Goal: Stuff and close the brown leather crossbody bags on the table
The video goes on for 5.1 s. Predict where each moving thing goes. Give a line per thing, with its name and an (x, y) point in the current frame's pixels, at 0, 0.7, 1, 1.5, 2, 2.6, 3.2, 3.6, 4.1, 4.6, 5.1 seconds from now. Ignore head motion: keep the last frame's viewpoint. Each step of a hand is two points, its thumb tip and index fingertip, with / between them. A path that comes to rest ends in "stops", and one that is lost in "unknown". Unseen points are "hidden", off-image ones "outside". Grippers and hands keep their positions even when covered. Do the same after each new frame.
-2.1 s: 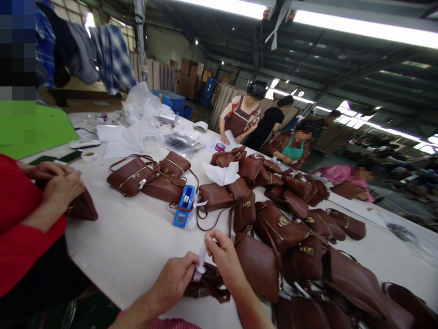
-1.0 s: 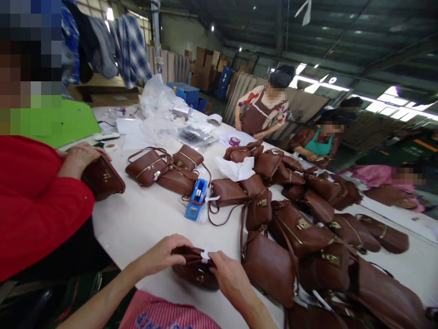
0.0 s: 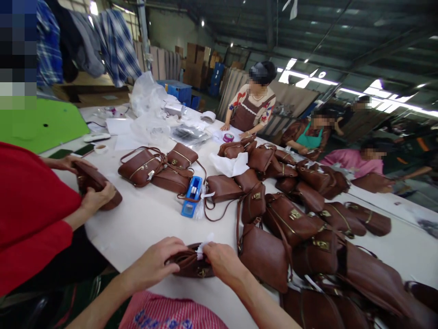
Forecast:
brown leather crossbody bag: (192, 263) (208, 258) (211, 259) (214, 260) (216, 267) (193, 262) (192, 269) (201, 268) (203, 266) (207, 270) (206, 270)
left hand: (176, 265)/(191, 257) (199, 255)/(209, 242) (205, 247)/(215, 240) (207, 258)/(215, 256) (221, 260)/(223, 267) (166, 288)/(170, 259) (176, 271)/(181, 270) (189, 270)/(191, 275) (198, 277)/(200, 256) (196, 278)/(205, 263) (194, 271)/(203, 272)
right hand: (210, 256)/(204, 256) (228, 259)/(223, 250) (231, 246)/(225, 248) (225, 261)/(224, 257) (231, 265)/(227, 268) (209, 270)/(200, 254) (204, 267)/(200, 264) (214, 259)/(209, 263) (214, 256)/(207, 256) (211, 265)/(207, 266) (207, 264)/(201, 269)

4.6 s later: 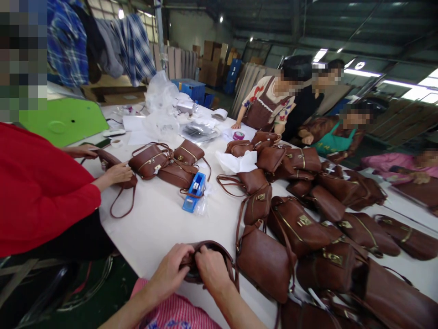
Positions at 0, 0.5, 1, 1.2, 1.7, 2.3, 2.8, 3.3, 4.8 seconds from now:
brown leather crossbody bag: (196, 264) (194, 263) (193, 262) (195, 261) (199, 260) (200, 260) (204, 253) (203, 245) (208, 269)
left hand: (184, 270)/(195, 257) (181, 262)/(191, 266) (177, 254)/(183, 260) (177, 255)/(183, 259) (184, 245)/(188, 250) (186, 253)/(199, 253) (194, 262)/(196, 263) unknown
right hand: (201, 260)/(198, 260) (197, 258)/(191, 263) (196, 252)/(195, 258) (203, 250)/(197, 252) (204, 251)/(191, 249) unknown

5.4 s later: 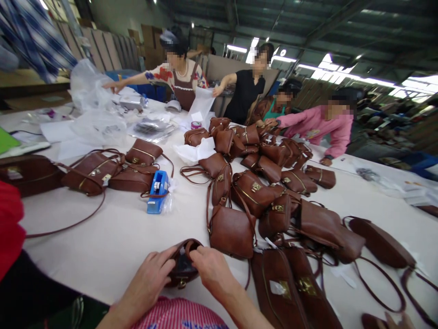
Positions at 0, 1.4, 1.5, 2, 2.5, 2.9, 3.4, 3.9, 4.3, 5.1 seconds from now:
brown leather crossbody bag: (183, 265) (188, 264) (187, 265) (187, 266) (179, 259) (174, 257) (173, 260) (181, 259) (185, 262) (178, 262)
left hand: (162, 275)/(177, 265) (167, 268)/(173, 272) (166, 268)/(174, 270) (180, 272)/(192, 268) (189, 274)/(197, 280) (199, 274)/(201, 276) (196, 268)/(206, 269) (188, 258)/(192, 265) (174, 251)/(177, 256) (173, 256)/(177, 260)
right hand: (196, 264)/(190, 263) (208, 271)/(206, 253) (210, 267)/(206, 251) (208, 274)/(208, 282) (204, 271)/(204, 283) (204, 272)/(201, 280) (202, 281)/(200, 257) (195, 266)/(194, 264) (204, 266)/(202, 265) (185, 260)/(185, 260)

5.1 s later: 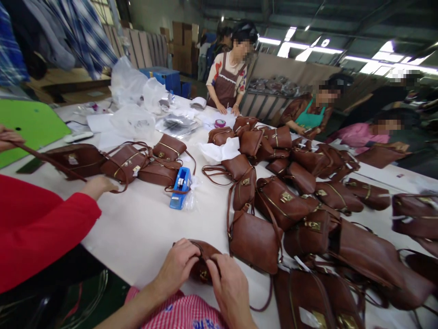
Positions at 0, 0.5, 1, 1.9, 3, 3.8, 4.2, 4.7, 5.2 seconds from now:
brown leather crossbody bag: (201, 263) (193, 258) (194, 262) (191, 275) (200, 280) (207, 288) (209, 287) stops
left hand: (197, 256)/(200, 261) (174, 240)/(181, 238) (185, 252)/(189, 249) (176, 276)/(189, 265) (188, 281)/(190, 272) (200, 281)/(201, 286) (205, 293)/(204, 299) (199, 297)/(207, 296) (206, 291)/(202, 294)
right hand: (210, 264)/(208, 263) (205, 252)/(205, 256) (204, 259)/(203, 263) (202, 277)/(199, 281) (202, 278)/(198, 271) (214, 287)/(207, 292) (215, 300)/(210, 288) (211, 286)/(210, 289) (215, 281)/(212, 285)

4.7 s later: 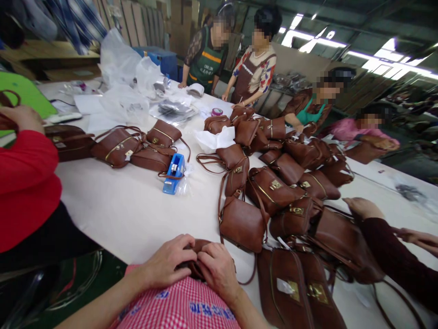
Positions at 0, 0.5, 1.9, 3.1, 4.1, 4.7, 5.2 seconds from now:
brown leather crossbody bag: (198, 259) (198, 258) (205, 254) (196, 254) (215, 247) (207, 254) (202, 253)
left hand: (187, 268)/(195, 267) (193, 263)/(190, 266) (189, 250)/(185, 257) (184, 258)/(180, 260) (203, 237)/(204, 238) (196, 249)/(194, 242) (189, 253)/(188, 245)
right hand: (199, 259)/(198, 262) (202, 255)/(200, 258) (222, 254)/(219, 258) (200, 248)/(197, 255) (205, 239)/(203, 246) (208, 243)/(206, 250) (204, 244)/(203, 250)

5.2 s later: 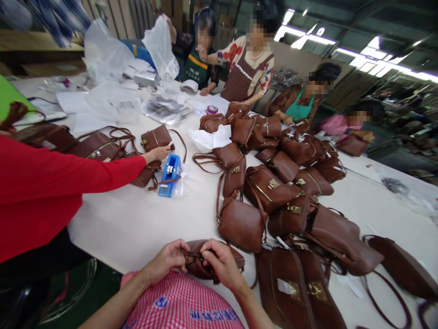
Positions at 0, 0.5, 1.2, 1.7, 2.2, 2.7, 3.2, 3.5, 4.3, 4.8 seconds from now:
brown leather crossbody bag: (203, 260) (208, 258) (220, 252) (212, 260) (214, 255) (212, 267) (205, 267) (204, 270) (203, 269) (210, 275)
left hand: (189, 262)/(188, 252) (194, 256)/(196, 250) (202, 250)/(203, 248) (192, 252)/(195, 254) (191, 249)/(194, 249) (191, 252)/(196, 251) (196, 257)/(199, 258) (196, 260)/(199, 257) (195, 261)/(201, 261) (199, 261)/(206, 267)
right hand: (205, 252)/(203, 258) (206, 250)/(204, 254) (206, 263)/(208, 261) (242, 282)/(235, 279) (245, 266)/(237, 261) (230, 289)/(231, 276) (201, 272)/(206, 271) (204, 266)/(203, 273) (201, 260)/(201, 266) (210, 262)/(205, 262)

